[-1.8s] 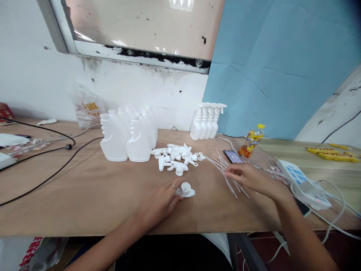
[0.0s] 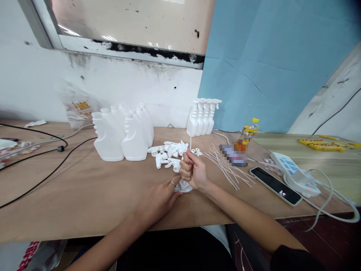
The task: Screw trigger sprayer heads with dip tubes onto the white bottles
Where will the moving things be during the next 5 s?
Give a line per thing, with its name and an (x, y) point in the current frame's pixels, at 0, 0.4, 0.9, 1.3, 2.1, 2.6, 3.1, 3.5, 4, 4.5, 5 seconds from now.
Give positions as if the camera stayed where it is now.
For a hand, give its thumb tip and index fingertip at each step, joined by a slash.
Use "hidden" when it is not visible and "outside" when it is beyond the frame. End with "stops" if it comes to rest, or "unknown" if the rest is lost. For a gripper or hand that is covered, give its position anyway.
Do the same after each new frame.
white trigger sprayer head: (184, 187) (184, 188) (184, 188) (184, 185) (262, 156) (254, 157) (202, 171) (202, 172) (202, 174) (203, 174) (193, 182)
thin white dip tube: (190, 149) (190, 149) (183, 150) (170, 148) (205, 140) (208, 150) hidden hidden hidden hidden hidden
white plastic bottle: (134, 142) (134, 142) (134, 142) (134, 142) (145, 139) (141, 162) (150, 178) (151, 180) (152, 180) (151, 180) (141, 190)
left hand: (180, 192)/(180, 187) (180, 192)/(182, 181) (180, 192)/(181, 187) (184, 188)/(184, 178) (152, 146)/(141, 130) (157, 170)/(167, 155) (170, 188)/(187, 177) (170, 190)/(187, 178) (171, 191)/(188, 179) (170, 191)/(186, 180) (177, 191)/(184, 166)
right hand: (187, 148)/(192, 164) (187, 151)/(192, 166) (180, 159)/(186, 171) (196, 188)/(183, 173) (252, 155)/(251, 151) (244, 159)/(242, 155) (198, 175)/(198, 166) (194, 178)/(198, 168) (193, 181)/(197, 168) (192, 179)/(194, 173) (187, 183)/(185, 182)

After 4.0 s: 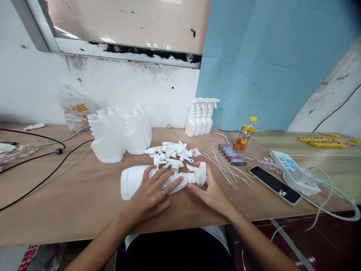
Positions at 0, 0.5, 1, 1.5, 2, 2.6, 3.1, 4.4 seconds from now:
white trigger sprayer head: (199, 174) (200, 174) (190, 182) (190, 183) (210, 171) (214, 135) (190, 88) (184, 103)
white plastic bottle: (148, 181) (148, 182) (137, 192) (138, 190) (161, 184) (174, 166) (180, 126) (183, 125)
left hand: (168, 192)/(185, 180) (167, 192)/(183, 180) (175, 191)/(181, 167) (170, 191)/(179, 173) (172, 189)/(172, 163) (165, 183)/(161, 176) (170, 186)/(175, 167) (168, 190)/(169, 180)
right hand: (191, 181)/(195, 168) (190, 179)/(192, 173) (184, 183)/(183, 182) (184, 183)/(182, 183) (205, 178)/(204, 171) (198, 171)/(201, 164) (187, 134)/(192, 126) (190, 140)/(190, 144)

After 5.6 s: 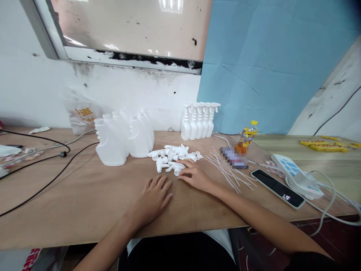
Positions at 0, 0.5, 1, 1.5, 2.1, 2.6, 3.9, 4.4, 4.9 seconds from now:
white trigger sprayer head: (177, 169) (177, 191) (180, 194) (182, 194) (180, 193) (180, 194) (183, 196) stops
thin white dip tube: hidden hidden hidden hidden hidden hidden (209, 165) (208, 172) (186, 168)
left hand: (172, 194)/(173, 184) (176, 196)/(180, 182) (176, 201)/(185, 186) (178, 200)/(186, 189) (177, 199)/(183, 190) (174, 201)/(181, 190) (179, 203)/(183, 192) (179, 203)/(184, 189) (178, 203)/(183, 194)
right hand: (180, 176)/(179, 179) (182, 193)/(179, 195) (185, 195)/(180, 196) (185, 196)/(181, 190) (185, 196)/(180, 195) (190, 192)/(185, 180) (190, 183)/(188, 185) (188, 187)/(185, 189) (182, 189)/(187, 195)

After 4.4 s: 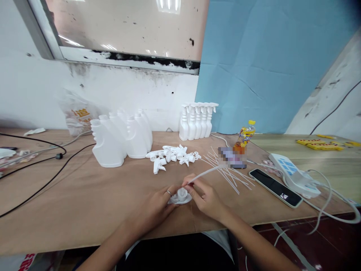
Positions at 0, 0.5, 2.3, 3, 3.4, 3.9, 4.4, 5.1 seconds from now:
white trigger sprayer head: (181, 196) (180, 198) (247, 154) (209, 169) (207, 178) (205, 178) (202, 178) (202, 177)
thin white dip tube: (206, 172) (185, 169) (213, 158) hidden hidden hidden hidden hidden
white plastic bottle: (107, 149) (107, 149) (123, 163) (161, 193) (159, 197) (157, 197) stops
left hand: (177, 204)/(182, 190) (176, 204)/(181, 195) (115, 164)/(110, 152) (152, 189)/(150, 173) (154, 190)/(153, 176) (152, 188)/(152, 176) (152, 188)/(152, 176) (151, 188)/(149, 178)
right hand: (186, 188)/(183, 190) (180, 190)/(186, 196) (247, 155)/(240, 157) (208, 176)/(205, 171) (202, 186)/(201, 177) (197, 188)/(199, 173) (196, 185)/(197, 172) (194, 184)/(194, 173)

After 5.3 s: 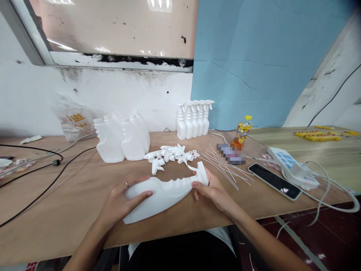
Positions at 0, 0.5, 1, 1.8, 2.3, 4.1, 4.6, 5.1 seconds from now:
white trigger sprayer head: (200, 175) (198, 179) (197, 183) (216, 169) (160, 81) (176, 107) stops
white plastic bottle: (155, 198) (148, 196) (144, 196) (171, 185) (166, 123) (176, 124) stops
small white ring gasket: hidden hidden hidden hidden (200, 150) (201, 138) hidden hidden
left hand: (150, 190)/(147, 179) (178, 201)/(179, 168) (181, 198)/(181, 178) (166, 194)/(169, 173) (165, 130)/(160, 128) (180, 132)/(175, 130) (180, 129)/(176, 127) (180, 129)/(176, 128)
right hand: (192, 181)/(193, 174) (188, 186)/(191, 173) (185, 194)/(190, 180) (205, 181)/(206, 167) (200, 148)/(198, 150) (200, 131)/(200, 132) unknown

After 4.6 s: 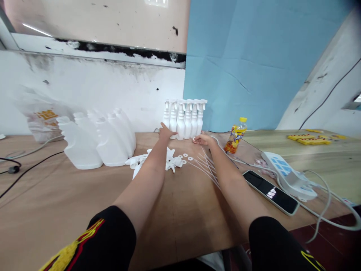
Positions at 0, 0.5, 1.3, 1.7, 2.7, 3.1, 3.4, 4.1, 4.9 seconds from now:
white plastic bottle: (166, 122) (165, 123) (161, 128) stops
white trigger sprayer head: (137, 169) (139, 169) (142, 168) (137, 172) (161, 221) (159, 231) (164, 231) (162, 226) (160, 223)
small white ring gasket: hidden hidden hidden hidden (169, 212) (164, 224) hidden hidden hidden
left hand: (171, 130)/(166, 128) (170, 130)/(167, 128) (147, 174)/(149, 167) (144, 184)/(145, 171) (149, 230)/(156, 223) (150, 232)/(159, 217) (157, 245)/(169, 224) (158, 233)/(164, 219) (156, 229)/(162, 207)

